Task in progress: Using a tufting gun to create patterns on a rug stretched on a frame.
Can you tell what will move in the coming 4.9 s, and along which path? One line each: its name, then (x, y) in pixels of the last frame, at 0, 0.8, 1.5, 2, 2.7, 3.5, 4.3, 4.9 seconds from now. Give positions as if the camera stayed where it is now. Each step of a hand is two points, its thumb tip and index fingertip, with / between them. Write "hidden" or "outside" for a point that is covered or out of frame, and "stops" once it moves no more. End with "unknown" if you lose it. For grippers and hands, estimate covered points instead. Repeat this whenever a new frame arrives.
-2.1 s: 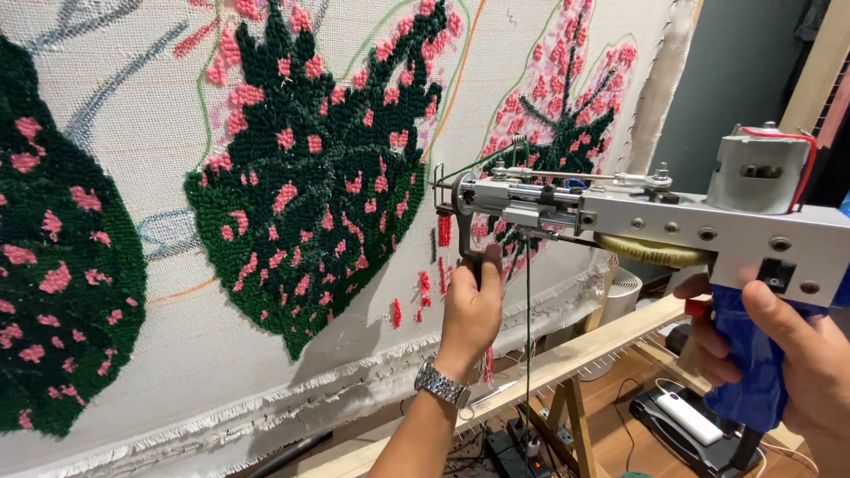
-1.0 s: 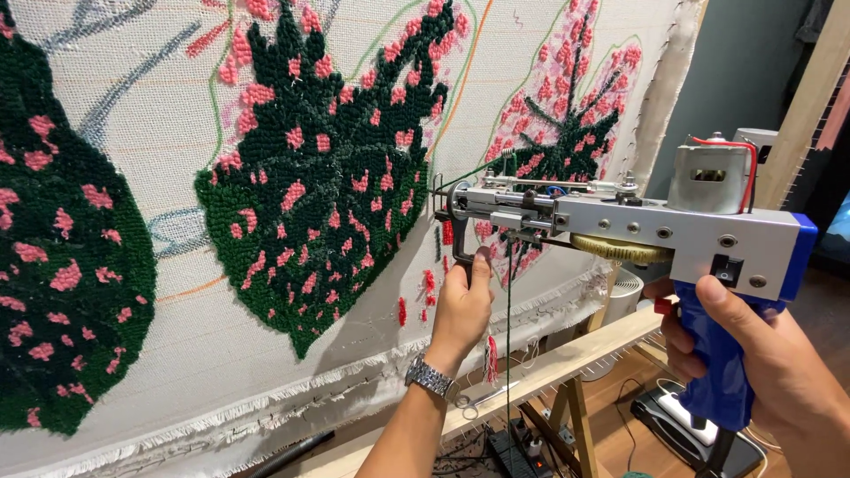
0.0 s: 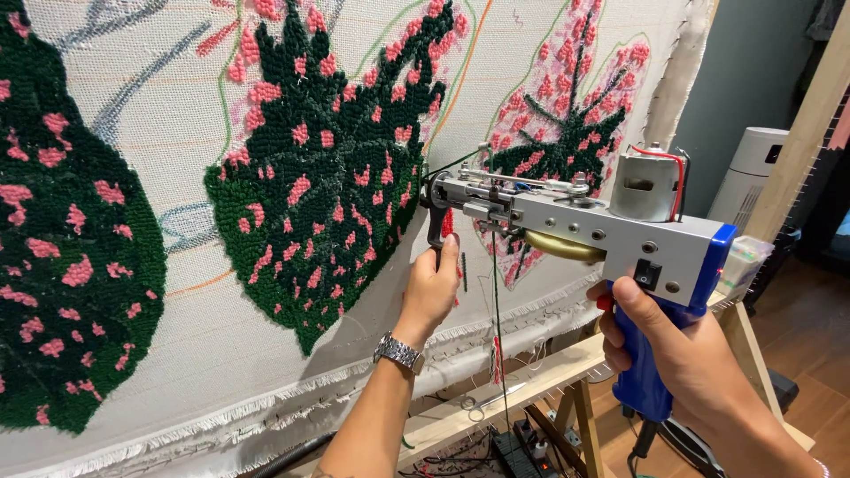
silver and blue tufting gun: (584, 234) (598, 210) (681, 228) (701, 232) (668, 243) (589, 228) (602, 208) (652, 220)
left hand: (454, 238)/(454, 274) (451, 215)/(452, 247) (530, 255)/(545, 252) (548, 278)/(555, 283) (529, 273)/(544, 280) (494, 246)/(498, 256) (494, 229)/(499, 228) (505, 241)/(522, 215)
right hand: (626, 285)/(604, 296) (630, 261)/(612, 280) (742, 298)/(693, 294) (776, 297)/(704, 305) (731, 300)/(686, 296) (630, 276)/(599, 288) (640, 251)/(625, 270) (708, 275)/(672, 261)

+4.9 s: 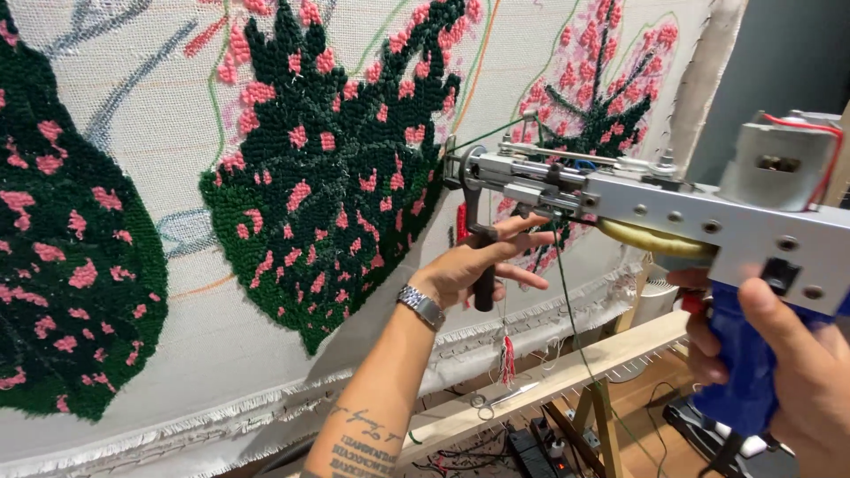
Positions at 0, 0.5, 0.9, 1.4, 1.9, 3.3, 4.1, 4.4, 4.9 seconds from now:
silver and blue tufting gun: (684, 223) (735, 244) (747, 250) (713, 247) (697, 240) (627, 226) (638, 198) (658, 205) (729, 238)
left hand: (519, 244)/(538, 215) (565, 259)/(588, 249) (567, 269)/(593, 246) (565, 291)/(568, 296) (559, 295)/(558, 301) (518, 243)/(527, 242) (519, 217)/(527, 222) (528, 225)/(535, 227) (574, 253)/(586, 240)
right hand: (749, 287)/(707, 268) (805, 313)/(721, 310) (827, 321)/(732, 312) (791, 310)/(717, 312) (773, 300)/(712, 307) (666, 282)/(625, 298) (686, 248)/(649, 265) (708, 267)/(656, 279) (805, 308)/(719, 313)

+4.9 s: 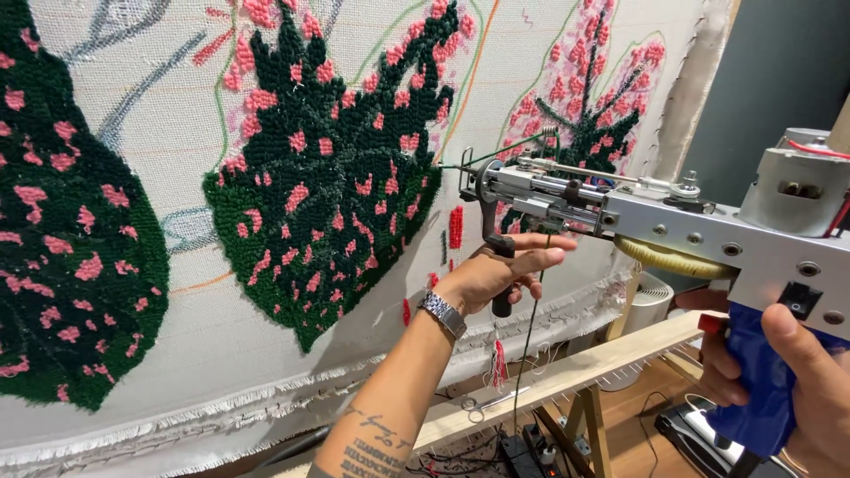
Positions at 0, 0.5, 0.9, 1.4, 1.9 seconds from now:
silver and blue tufting gun: (704, 243) (743, 241) (756, 248) (758, 258) (762, 253)
left hand: (559, 254)/(573, 243) (569, 269)/(579, 276) (572, 256)/(588, 262) (565, 286)/(579, 299) (563, 272)/(587, 283)
right hand: (774, 309)/(698, 315) (823, 307)/(713, 307) (834, 319)/(722, 314) (829, 320)/(719, 320) (812, 301)/(715, 304)

